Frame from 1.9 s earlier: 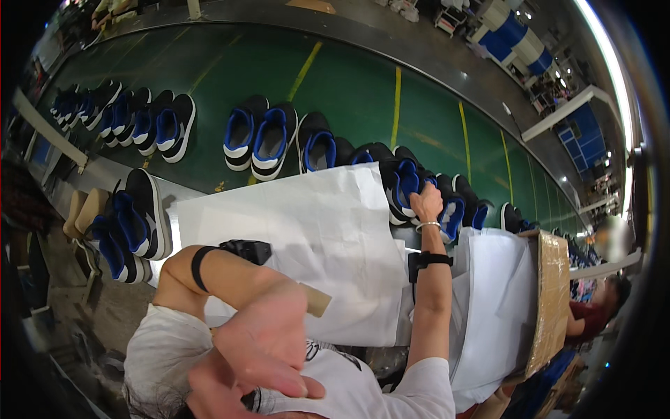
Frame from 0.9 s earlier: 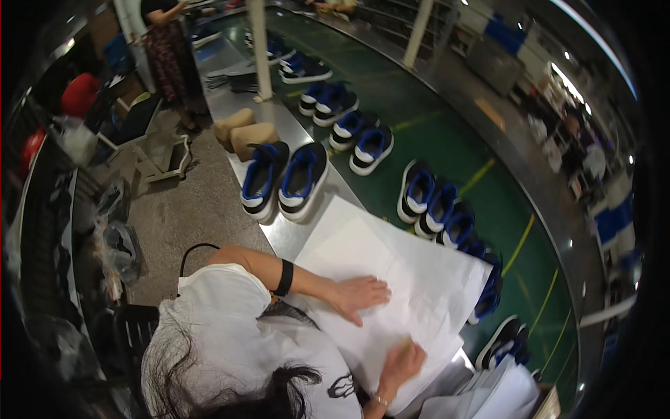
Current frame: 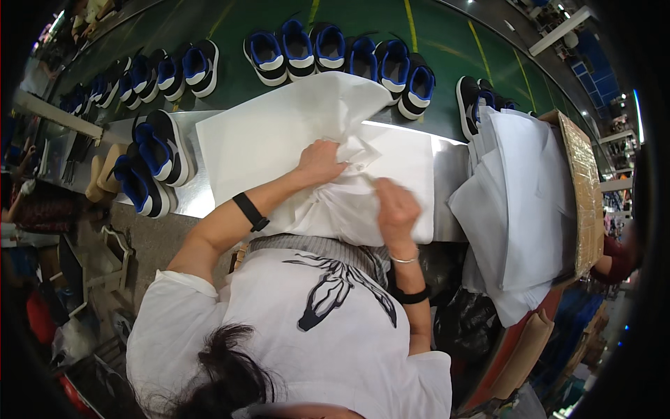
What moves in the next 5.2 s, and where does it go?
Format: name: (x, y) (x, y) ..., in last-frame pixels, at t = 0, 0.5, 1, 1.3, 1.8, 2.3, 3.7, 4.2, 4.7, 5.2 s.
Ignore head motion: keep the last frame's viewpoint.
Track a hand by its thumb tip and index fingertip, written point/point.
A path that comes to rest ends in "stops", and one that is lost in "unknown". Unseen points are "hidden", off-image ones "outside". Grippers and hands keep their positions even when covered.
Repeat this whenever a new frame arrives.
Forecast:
small tan rubber pad: (398, 176) (392, 191) (396, 174) (394, 179) (390, 186) (390, 186) (390, 186) (390, 186) (390, 186) (393, 194)
white tissue paper sheet: (330, 152) (334, 163) (309, 141) (358, 131) (425, 98) (417, 108) (447, 95) (448, 97) (455, 92) (455, 92)
white tissue paper sheet: hidden hidden hidden hidden (362, 165) (362, 165) (362, 165) (362, 165) (362, 165) (341, 175)
black sneaker with blue lining: (418, 86) (418, 86) (418, 86) (418, 86) (418, 86) (418, 86) (440, 90) (444, 89) (457, 87) (457, 87)
left hand: (346, 168)/(335, 154) (356, 176)/(337, 165) (290, 111)/(306, 109) (319, 108)/(328, 96) (391, 84)/(382, 68) (434, 122)/(427, 107) (451, 83)/(445, 78) (456, 86)/(449, 81) (429, 90)/(428, 82) (331, 193)/(355, 177)
right hand: (382, 192)/(381, 181) (396, 204)/(405, 191) (395, 184)/(408, 161) (361, 154)/(376, 131) (407, 120)/(426, 100) (366, 165)/(418, 102) (440, 102)/(448, 96) (436, 129)/(448, 106) (413, 163)/(428, 138) (381, 207)/(385, 196)

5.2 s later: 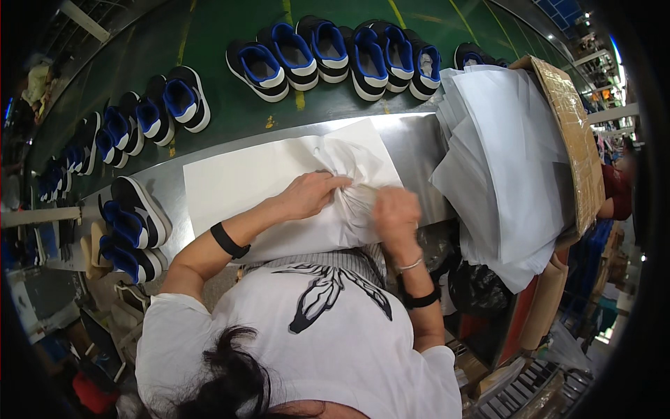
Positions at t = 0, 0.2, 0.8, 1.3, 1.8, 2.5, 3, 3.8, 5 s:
small tan rubber pad: (390, 186) (392, 188) (343, 178) (353, 186) (366, 190) (354, 200) stops
white tissue paper sheet: (335, 183) (333, 191) (338, 164) (341, 170) (276, 170) (377, 96) (348, 82) (409, 141) (407, 100)
left hand: (330, 200)/(348, 178) (336, 221)/(343, 186) (334, 171)/(355, 151) (334, 159)/(319, 144) (287, 133)/(289, 122) (240, 107)/(236, 95) (340, 94)/(333, 76) (400, 97)/(402, 71) (383, 61)/(378, 46)
right hand: (381, 201)/(382, 189) (399, 201)/(404, 188) (350, 187)/(349, 182) (364, 193)/(364, 184) (382, 180)/(384, 169) (408, 125)/(421, 112) (356, 149)/(419, 123) (383, 163)/(409, 155) (394, 134)/(426, 108)

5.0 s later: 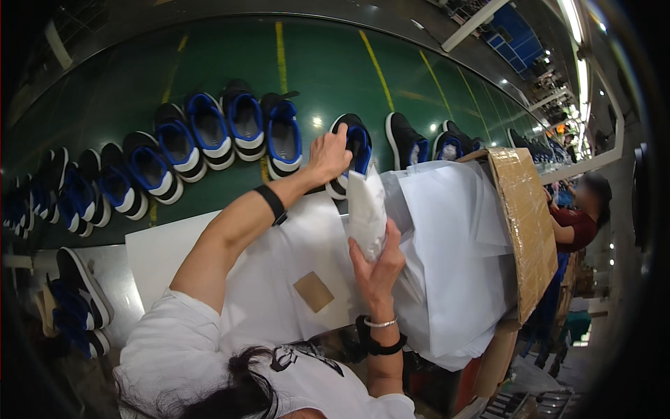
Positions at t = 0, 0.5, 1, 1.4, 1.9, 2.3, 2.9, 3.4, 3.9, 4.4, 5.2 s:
white tissue paper sheet: (366, 212) (346, 162) (354, 158) (360, 154) (367, 150) hidden hidden hidden hidden hidden hidden
white tissue paper sheet: (283, 278) (283, 278) (283, 278) (283, 278) (283, 278) (283, 278) (283, 278) (283, 278) (283, 278) (246, 271) (245, 273)
black sneaker with blue lining: (351, 152) (344, 162) (345, 157) (349, 153) (381, 148) stops
pair of black sneakers with blue lining: (264, 128) (264, 128) (264, 128) (264, 128) (288, 125) (283, 140) (87, 286) (72, 302) (63, 302) stops
pair of black sneakers with blue lining: (79, 306) (79, 306) (79, 306) (79, 306) (79, 306) (79, 306) (73, 311) (54, 296) (41, 311) stops
left hand: (343, 151)/(340, 133) (343, 144)/(342, 137) (346, 141)/(346, 131) (352, 148)/(352, 140) (201, 197)/(195, 166) (153, 219)/(142, 193) (79, 306)/(68, 315) (57, 294)/(44, 289) (109, 260)/(104, 250) (235, 308)/(262, 284) (256, 295)/(232, 286)
right hand: (351, 240)/(384, 215) (352, 165)/(353, 165) (348, 173)/(347, 158) (341, 192)/(345, 156) (279, 151)/(291, 131) (281, 141)/(304, 126) (108, 304)/(108, 278) (99, 328)/(75, 302) (238, 237)/(254, 227) (239, 324)/(238, 321) (245, 324)/(241, 318)

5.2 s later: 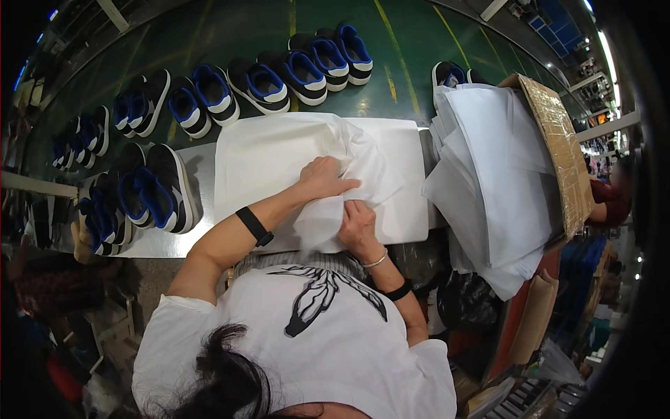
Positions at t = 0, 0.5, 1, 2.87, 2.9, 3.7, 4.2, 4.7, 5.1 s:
small tan rubber pad: (396, 191) (396, 191) (396, 191) (396, 191) (396, 191) (396, 191) (361, 200) (384, 201) (369, 205)
white tissue paper sheet: (340, 173) (326, 155) (344, 103) (375, 69) (376, 71) (367, 58) (381, 56) stops
white tissue paper sheet: hidden hidden (326, 189) (326, 189) (326, 189) (326, 189) (310, 181) (317, 182) (323, 182)
black sneaker with blue lining: (354, 53) (354, 53) (354, 53) (368, 70) (367, 69) (366, 59) (378, 59) stops
left hand: (354, 185)/(330, 181) (292, 140)/(300, 128) (338, 112)/(345, 100) (370, 61)/(368, 53) (370, 60)/(368, 53) (372, 60)/(374, 48) (324, 198)/(352, 175) (321, 220)/(343, 187) (349, 196)/(338, 184)
right hand: (340, 215)/(338, 207) (335, 188)/(344, 155) (343, 129)/(350, 115) (380, 83)/(383, 74) (380, 86)/(383, 76) (367, 102)/(374, 83) (359, 216)/(367, 200) (387, 216)/(394, 205) (376, 220)/(382, 206)

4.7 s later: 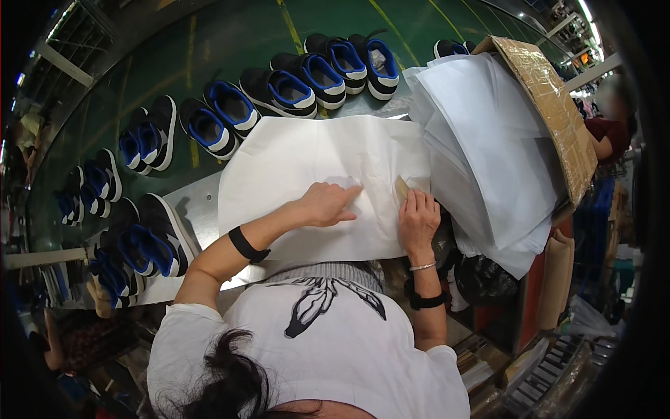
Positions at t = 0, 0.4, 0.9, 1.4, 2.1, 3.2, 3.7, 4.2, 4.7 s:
small tan rubber pad: (402, 189) (390, 195) (360, 201) (380, 197) hidden (340, 196) stops
white tissue paper sheet: (335, 183) (341, 182) (337, 170) (331, 177) (344, 197) (280, 91) (270, 109) (292, 131) (373, 170)
black sneaker with blue lining: (342, 62) (342, 62) (342, 62) (342, 62) (342, 62) (342, 62) (342, 62) (342, 62) (357, 49)
left hand: (348, 218)/(363, 184) (370, 190)/(356, 181) (357, 184)/(340, 188) (351, 186)/(330, 193) (358, 223)/(349, 188) (282, 141)/(269, 115) (303, 133)/(289, 92) (315, 110)/(283, 84) (375, 73)/(378, 66)
right hand: (408, 202)/(413, 191) (399, 207)/(402, 194) (371, 212)/(372, 202) (385, 211)/(389, 199) (364, 207)/(365, 196) (302, 119)/(304, 108) (272, 168)/(303, 102) (300, 176)/(314, 115) (371, 194)/(390, 168)

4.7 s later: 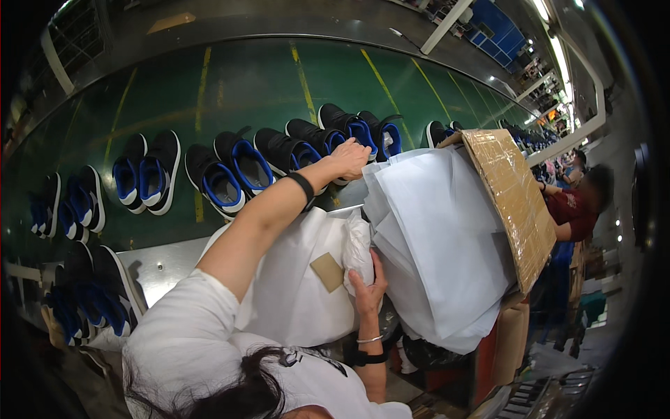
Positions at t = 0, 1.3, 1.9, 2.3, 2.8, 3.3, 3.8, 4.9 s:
small tan rubber pad: (328, 271) (328, 271) (328, 271) (328, 271) (336, 273) (317, 281) (309, 297) (254, 324)
white tissue paper sheet: (357, 251) (316, 163) (318, 166) (319, 168) stops
white tissue paper sheet: (293, 283) (293, 283) (293, 283) (293, 283) (293, 283) (260, 276) (244, 283) (248, 285)
black sneaker with blue lining: (353, 131) (312, 159) (313, 161) (314, 157) (318, 173) stops
left hand: (366, 157)/(368, 151) (324, 149)/(316, 147) (323, 149)/(317, 148) (325, 153)/(321, 145) (263, 311)/(268, 283) (281, 308)/(293, 278) (251, 326)/(248, 303) (282, 290)/(265, 293)
right hand: (351, 271)/(370, 249) (317, 175)/(321, 160) (316, 176)/(315, 161) (318, 185)/(318, 165) (333, 289)/(346, 275) (320, 292)/(328, 280) (314, 308)/(321, 297) (268, 337)/(267, 335)

